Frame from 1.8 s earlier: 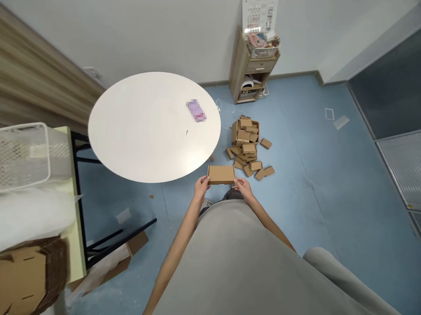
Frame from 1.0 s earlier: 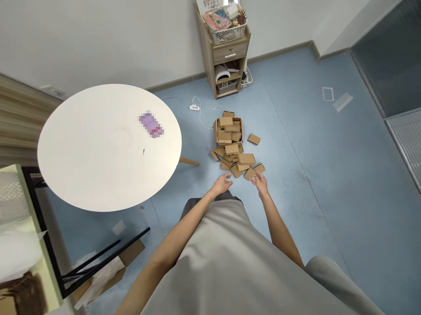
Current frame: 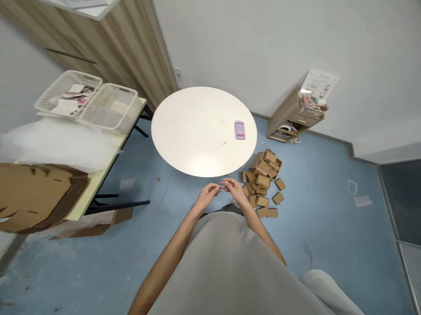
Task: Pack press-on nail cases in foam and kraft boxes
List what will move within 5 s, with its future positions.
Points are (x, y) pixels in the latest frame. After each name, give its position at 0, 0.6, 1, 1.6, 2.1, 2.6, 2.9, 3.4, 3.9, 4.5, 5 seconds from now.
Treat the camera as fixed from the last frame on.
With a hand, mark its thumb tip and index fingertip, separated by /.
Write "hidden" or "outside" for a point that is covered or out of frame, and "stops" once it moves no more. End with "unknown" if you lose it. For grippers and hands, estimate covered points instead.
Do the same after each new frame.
clear hinged plastic case: hidden hidden hidden hidden hidden hidden hidden (117, 105) (101, 96) (127, 116) (125, 116)
left hand: (220, 187)/(219, 189) (162, 173)/(167, 176) (127, 150)/(136, 157) (116, 119)/(119, 121) (114, 99)/(117, 94) (117, 112)/(119, 107) (117, 111)/(117, 105) (124, 117)/(124, 109) (112, 97)/(110, 91) (122, 117)/(137, 115) (118, 119)/(136, 116)
right hand: (223, 180)/(222, 181) (161, 164)/(165, 166) (134, 141)/(138, 146) (151, 126)/(155, 132) (126, 120)/(136, 128) (122, 113)/(132, 123) (125, 114)/(135, 123) (140, 118)/(145, 125) (138, 119)/(145, 126) (116, 118)/(129, 114) (115, 117)/(129, 114)

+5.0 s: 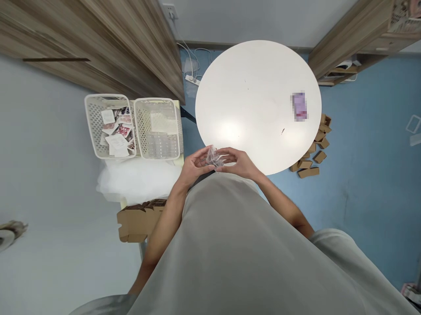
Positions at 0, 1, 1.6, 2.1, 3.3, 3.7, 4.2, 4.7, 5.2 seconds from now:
clear hinged plastic case: (214, 157) (225, 138) (230, 138) (243, 140) (211, 152) (221, 145) (220, 137) (218, 135) (217, 134)
card of press-on nails: hidden hidden hidden hidden hidden hidden hidden (122, 148) (128, 137)
left hand: (215, 167)/(213, 146) (217, 153)/(216, 132) (223, 155)/(226, 135) (249, 171)/(252, 150) (217, 148)/(217, 148) (210, 145)/(208, 143) (178, 155)/(179, 153) (132, 155)/(131, 152) (133, 143)/(132, 139)
right hand: (216, 171)/(215, 153) (236, 132)/(230, 134) (234, 131)/(232, 145) (232, 131)/(233, 148) (210, 160)/(214, 154) (222, 144)/(223, 146) (217, 135)/(220, 138) (206, 135)/(209, 136) (174, 140)/(180, 141)

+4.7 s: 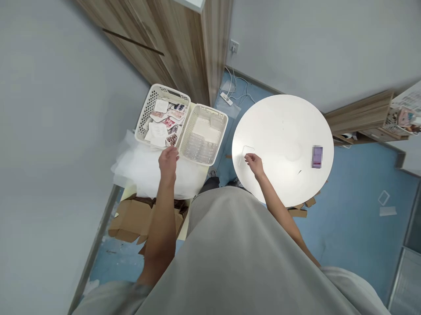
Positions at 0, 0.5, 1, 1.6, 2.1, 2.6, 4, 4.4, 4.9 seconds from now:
card of press-on nails: (172, 140) (174, 131) (196, 132) (261, 159) (274, 171) (271, 177) (257, 164) (252, 163) (247, 163)
left hand: (178, 149)/(175, 146) (175, 138)/(174, 133) (196, 133)/(191, 126) (258, 162)/(251, 154) (270, 173)/(261, 168) (268, 175)/(262, 169) (254, 164)/(248, 163) (243, 163)/(239, 162) (239, 164)/(238, 158)
right hand: (245, 155)/(245, 156) (230, 153)/(229, 153) (227, 154)/(227, 154) (262, 166)/(257, 169) (276, 176)/(271, 176) (277, 179)/(273, 174) (262, 165)/(260, 168) (253, 164)/(255, 167) (250, 165)/(249, 167)

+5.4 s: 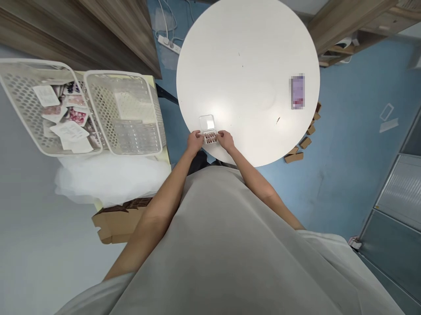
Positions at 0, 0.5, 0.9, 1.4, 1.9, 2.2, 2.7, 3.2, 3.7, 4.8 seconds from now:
clear hinged plastic case: (209, 129) (218, 140) (221, 141) (220, 142) (217, 140) (216, 140) (212, 137) (217, 132) stops
card of press-on nails: (210, 137) (218, 147) (221, 147) (221, 143) (218, 141) (217, 142) (213, 141) (218, 132) (218, 130) (218, 134)
left hand: (205, 136)/(203, 130) (213, 142)/(212, 139) (216, 141)/(213, 134) (218, 145)/(210, 128) (216, 149)/(205, 125) (215, 149)/(204, 126) (211, 144)/(200, 126) (206, 148)/(199, 139) (204, 169)/(198, 160) (166, 220)/(162, 211)
right hand: (217, 135)/(216, 133) (224, 146)/(224, 139) (229, 144)/(228, 133) (227, 148)/(226, 137) (224, 150)/(223, 134) (222, 150)/(222, 134) (218, 147)/(218, 131) (221, 137)/(220, 130) (222, 136)/(220, 127) (186, 206)/(186, 199)

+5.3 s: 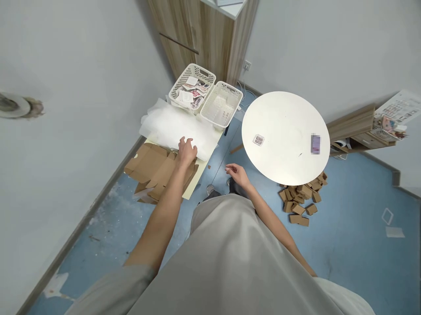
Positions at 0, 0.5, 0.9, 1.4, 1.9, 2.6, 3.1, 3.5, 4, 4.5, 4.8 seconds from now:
white foam sheet: (181, 130) (180, 130) (180, 131) (182, 131) (189, 130) (296, 108) (302, 120) (293, 135) (286, 144) (282, 145) (280, 142)
left hand: (195, 147)/(193, 140) (196, 149)/(192, 142) (195, 149)/(195, 143) (191, 140)/(190, 140) (195, 137)/(195, 131) (285, 130)/(286, 125) (300, 123)/(298, 124) (285, 130)/(285, 132) (277, 152)/(279, 150) (267, 151)/(271, 149) (256, 143)/(259, 135)
right hand: (226, 169)/(224, 168) (232, 166)/(231, 166) (232, 166)/(230, 165) (234, 166)/(232, 165) (235, 160)/(233, 160) (284, 129)/(281, 126) (297, 130)/(287, 133) (293, 145)/(288, 148) (284, 163)/(283, 168) stops

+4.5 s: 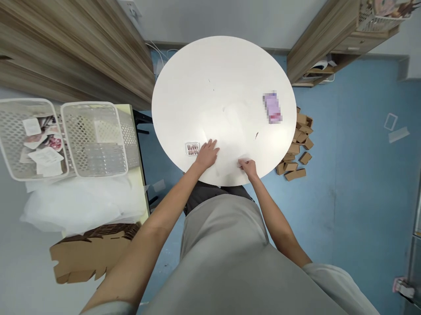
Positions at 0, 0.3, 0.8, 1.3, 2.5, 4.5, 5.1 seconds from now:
clear hinged plastic case: (193, 149) (194, 149) (196, 151) (214, 158) (209, 165) stops
card of press-on nails: (193, 150) (195, 149) (196, 151) (214, 158) (208, 165) (213, 165) hidden
white foam sheet: (225, 145) (218, 144) (216, 144) (213, 144) (202, 139) stops
left hand: (214, 156)/(220, 148) (194, 155)/(194, 139) (199, 159)/(193, 146) (212, 166)/(212, 153) (203, 159)/(209, 162) (206, 163)/(207, 164) (205, 162)/(205, 152)
right hand: (238, 159)/(242, 165) (238, 160)/(240, 164) (236, 158)/(239, 162) (235, 160)/(237, 164) (213, 170)/(211, 170) (216, 165)/(217, 154) (223, 170)/(210, 161)

